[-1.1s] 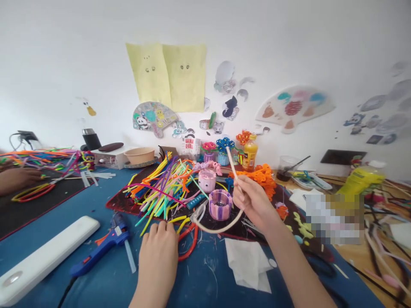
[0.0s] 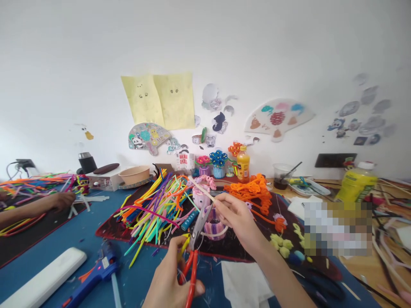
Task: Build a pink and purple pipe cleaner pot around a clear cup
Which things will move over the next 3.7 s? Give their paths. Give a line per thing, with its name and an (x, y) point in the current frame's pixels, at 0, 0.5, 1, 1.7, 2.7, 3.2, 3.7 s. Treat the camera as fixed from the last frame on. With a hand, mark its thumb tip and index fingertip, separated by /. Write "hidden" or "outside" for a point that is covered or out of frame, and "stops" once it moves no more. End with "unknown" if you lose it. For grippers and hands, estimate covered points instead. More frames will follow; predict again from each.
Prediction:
pale pink pipe cleaner: (223, 216) (223, 225) (222, 228) (213, 235) (197, 237) (221, 219) (223, 208)
scissors with red and yellow handles: (192, 245) (196, 245) (196, 248) (193, 250) (178, 238) (184, 240) (171, 262)
left hand: (198, 279)/(190, 246) (206, 259)/(196, 257) (205, 254)/(195, 265) (203, 254)/(194, 279) (190, 234)/(191, 259) (176, 254)/(177, 249) (206, 191)/(209, 197)
right hand: (213, 201)/(213, 209) (207, 207)/(213, 214) (208, 209)/(211, 216) (205, 208)/(209, 217) (190, 205)/(190, 210) (244, 173)/(243, 178) (235, 179)/(233, 186)

